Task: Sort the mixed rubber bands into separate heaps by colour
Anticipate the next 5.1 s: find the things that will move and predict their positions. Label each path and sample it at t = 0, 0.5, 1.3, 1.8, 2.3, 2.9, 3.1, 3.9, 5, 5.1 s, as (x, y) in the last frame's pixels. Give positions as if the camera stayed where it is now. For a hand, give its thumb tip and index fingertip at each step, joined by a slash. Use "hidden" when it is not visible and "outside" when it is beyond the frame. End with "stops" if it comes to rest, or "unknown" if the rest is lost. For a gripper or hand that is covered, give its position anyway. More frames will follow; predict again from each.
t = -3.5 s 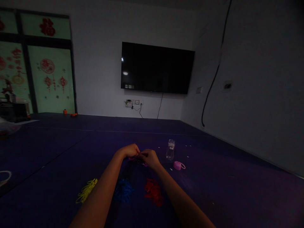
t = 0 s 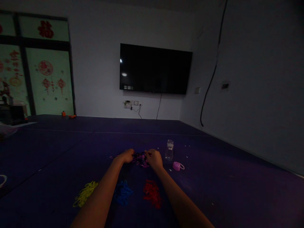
right hand: (146, 151)/(146, 158) (145, 151)/(146, 158) (145, 153)/(141, 149) (141, 159)/(139, 155) (142, 150)/(139, 155) (137, 160)/(140, 162) (137, 167)/(139, 168) (143, 153)/(142, 155) (146, 151)/(148, 150) (146, 151)/(147, 150)

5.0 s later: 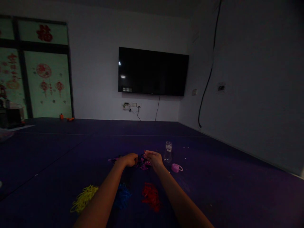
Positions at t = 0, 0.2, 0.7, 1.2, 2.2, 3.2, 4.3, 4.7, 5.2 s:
pile of pink and black rubber bands: (142, 163) (141, 163) (139, 162) (141, 163) (140, 162) (133, 164) stops
left hand: (139, 165)/(138, 164) (137, 166)/(136, 166) (136, 158)/(135, 157) (140, 163)/(138, 162) (137, 162)/(136, 160) (139, 149)/(139, 149) (144, 151)/(145, 150) (137, 135)/(137, 135) (123, 179)/(115, 188)
right hand: (145, 154)/(146, 153) (145, 154)/(146, 152) (145, 153)/(146, 150) (147, 152)/(147, 147) (149, 148)/(148, 153) (141, 154)/(141, 151) (144, 147)/(143, 151) (144, 165)/(143, 175) (152, 176)/(146, 171)

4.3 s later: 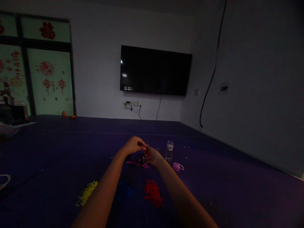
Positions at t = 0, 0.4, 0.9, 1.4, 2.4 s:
left hand: (145, 149)/(146, 148) (139, 133)/(139, 134) (127, 175)/(118, 183) (144, 207)/(143, 192) (144, 206)/(142, 197)
right hand: (145, 145)/(145, 149) (145, 163)/(144, 172) (154, 174)/(148, 169) (140, 201)/(137, 183) (143, 187)/(140, 176)

